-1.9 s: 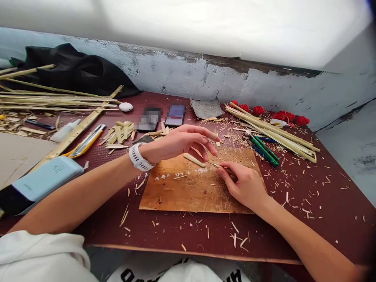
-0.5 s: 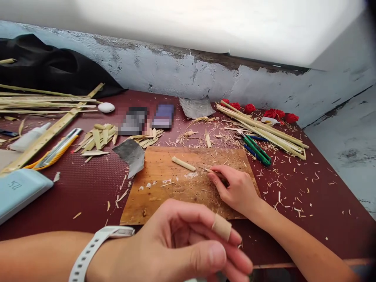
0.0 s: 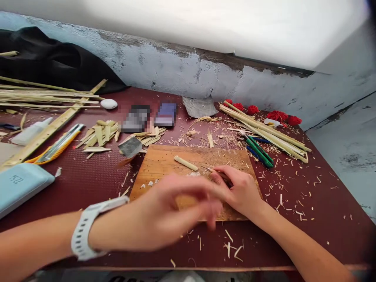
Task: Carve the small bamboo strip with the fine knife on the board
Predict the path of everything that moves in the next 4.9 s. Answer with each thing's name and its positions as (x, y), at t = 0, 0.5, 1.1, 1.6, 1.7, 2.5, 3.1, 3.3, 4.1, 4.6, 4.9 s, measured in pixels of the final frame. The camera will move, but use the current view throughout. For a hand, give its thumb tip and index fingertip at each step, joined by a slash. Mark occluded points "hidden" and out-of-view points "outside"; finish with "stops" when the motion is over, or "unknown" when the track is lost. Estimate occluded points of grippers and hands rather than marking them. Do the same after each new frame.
small bamboo strip: (186, 163) (191, 161) (204, 166) (200, 164) (197, 166) (199, 165) (199, 166) (199, 166) (201, 169) (195, 172) (196, 175)
fine carving knife with wooden handle: (221, 175) (224, 166) (229, 170) (225, 168) (225, 164) (214, 167) (212, 167) (212, 166) (223, 169) (214, 170) (207, 180)
left hand: (216, 203)/(225, 204) (178, 162)/(180, 165) (198, 166)/(205, 155) (202, 165)/(202, 157) (201, 165)/(203, 162) (197, 169)/(194, 173) (199, 172)/(205, 161) (199, 173)/(206, 159) (198, 177)/(197, 173) (195, 178)/(201, 171) (198, 186)/(205, 172)
right hand: (215, 175)/(213, 171) (222, 168)/(219, 162) (215, 174)/(215, 171) (217, 177)/(216, 166) (223, 172)/(220, 161) (218, 174)/(209, 162) (222, 175)/(208, 164) (223, 175)/(208, 165) (223, 172)/(220, 163) (227, 179)/(211, 168) (222, 187)/(205, 178)

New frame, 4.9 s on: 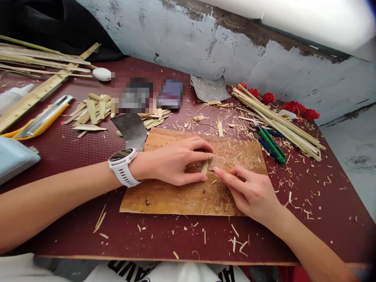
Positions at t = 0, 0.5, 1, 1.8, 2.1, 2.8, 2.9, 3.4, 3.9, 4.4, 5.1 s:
small bamboo strip: (205, 166) (206, 167) (206, 168) (206, 168) (206, 169) (206, 164) (207, 163) (210, 163) (217, 161) (219, 164) (222, 161)
fine carving knife with wooden handle: (216, 172) (214, 174) (213, 175) (213, 176) (214, 175) (229, 171) (235, 169) (239, 165) (240, 166) (252, 166) (251, 175)
left hand: (207, 179)/(215, 163) (208, 183)/(213, 168) (207, 183)/(216, 167) (206, 182)/(218, 166) (206, 183)/(219, 165) (205, 176)/(224, 155) (206, 177)/(225, 151) (205, 174)/(224, 155) (206, 168)/(225, 158) (199, 159)/(217, 160) (212, 158)/(227, 135)
right hand: (232, 181)/(214, 170) (230, 183)/(212, 173) (233, 185)/(213, 174) (233, 185)/(213, 174) (231, 184)/(214, 174) (231, 177)/(223, 164) (233, 174)/(228, 164) (237, 171)/(235, 160) (232, 169)/(235, 151) (234, 168)/(232, 156) (232, 175)/(232, 172)

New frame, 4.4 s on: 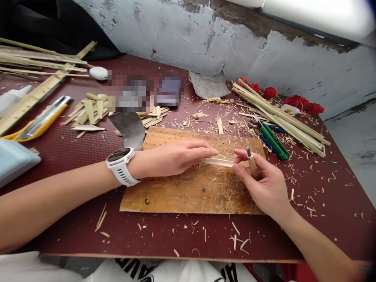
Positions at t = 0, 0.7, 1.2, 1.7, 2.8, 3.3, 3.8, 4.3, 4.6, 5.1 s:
small bamboo strip: (219, 162) (221, 159) (221, 171) (222, 169) (230, 173) (230, 172) (226, 169) (202, 167) (198, 167) (201, 163)
fine carving knife with wooden handle: (252, 164) (252, 173) (241, 194) (242, 192) (257, 179) (263, 178) (255, 184) (248, 164) (238, 162) (230, 163)
left hand: (198, 158)/(216, 158) (211, 157)/(225, 132) (219, 164)/(228, 147) (217, 164)/(228, 149) (222, 173)/(223, 178) (222, 171)/(221, 177) (222, 165)/(218, 154) (215, 158)/(217, 154) (207, 159)/(212, 160) (201, 170)/(210, 156)
right hand: (234, 166)/(232, 154) (231, 173)/(231, 171) (220, 197)/(225, 180) (224, 192)/(224, 172) (235, 176)/(228, 172) (234, 174)/(229, 172) (228, 184)/(226, 171) (244, 173)/(236, 156) (239, 169)/(231, 155) (234, 170)/(223, 157)

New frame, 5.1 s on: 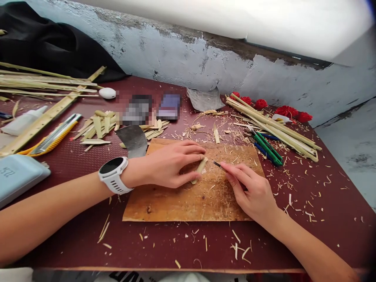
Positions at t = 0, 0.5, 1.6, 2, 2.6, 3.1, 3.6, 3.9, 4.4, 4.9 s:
small bamboo strip: (200, 170) (203, 180) (203, 177) (199, 173) (200, 174) (200, 167) stops
fine carving knife with wooden handle: (226, 169) (222, 174) (233, 172) (230, 173) (222, 177) (213, 167) (211, 169) stops
left hand: (200, 177)/(207, 164) (205, 187)/(214, 168) (204, 186)/(207, 169) (192, 170)/(207, 173) (200, 189)/(207, 166) (203, 181)/(208, 158) (201, 178)/(209, 158) stops
right hand: (230, 176)/(220, 164) (231, 182)/(216, 172) (231, 177)/(228, 172) (229, 177)/(225, 168) (220, 178)/(228, 183) (210, 166)/(222, 175) (210, 167)/(219, 173) (208, 167)/(223, 177) stops

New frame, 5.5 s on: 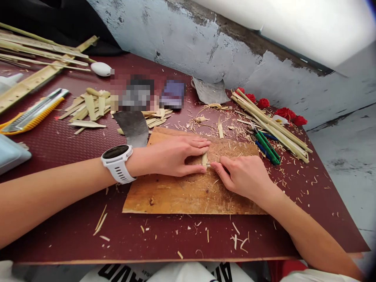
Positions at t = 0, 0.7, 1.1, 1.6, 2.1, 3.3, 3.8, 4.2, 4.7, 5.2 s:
small bamboo strip: (204, 159) (206, 161) (205, 162) (206, 163) (205, 163) (205, 161) (207, 160) (207, 156) (193, 163) (196, 165)
fine carving knife with wooden handle: (213, 164) (215, 165) (215, 166) (214, 165) (216, 166) (213, 167) (218, 164) (232, 156) (223, 152) (214, 155)
left hand: (206, 172)/(214, 152) (206, 172)/(216, 159) (206, 175)/(210, 163) (206, 174)/(210, 165) (206, 175)/(212, 166) (208, 173)/(210, 167) (204, 169)/(209, 163) (205, 157)/(201, 158) (206, 155)/(202, 157) (203, 160)/(208, 152)
right hand: (214, 164)/(227, 172) (216, 165)/(230, 174) (214, 166)/(228, 173) (213, 166)/(227, 173) (215, 166)/(229, 174) (214, 167)/(230, 176) (217, 164)/(231, 171) (224, 154)/(237, 164) (224, 156)/(223, 155) (223, 161)/(214, 151)

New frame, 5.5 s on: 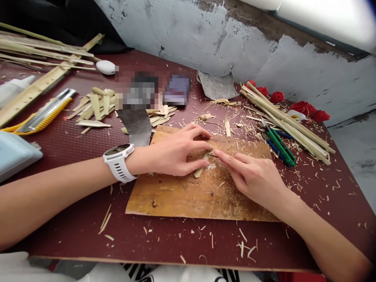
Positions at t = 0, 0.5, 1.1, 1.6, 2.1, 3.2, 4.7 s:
small bamboo strip: (201, 167) (201, 166) (201, 166) (202, 166) (201, 165) (202, 165) (217, 151)
fine carving knife with wooden handle: (218, 156) (217, 155) (219, 156) (219, 157) (217, 156) (217, 156) (289, 129)
left hand: (209, 164)/(212, 153) (209, 164)/(212, 155) (209, 164)/(214, 155) (208, 164)/(214, 155) (209, 164)/(215, 154) (209, 164)/(210, 158) (214, 158)/(225, 144)
right hand: (230, 164)/(215, 152) (232, 165)/(215, 153) (230, 166)/(215, 154) (227, 168)/(215, 155) (227, 166)/(215, 154) (226, 167)/(214, 153) (291, 122)/(277, 138)

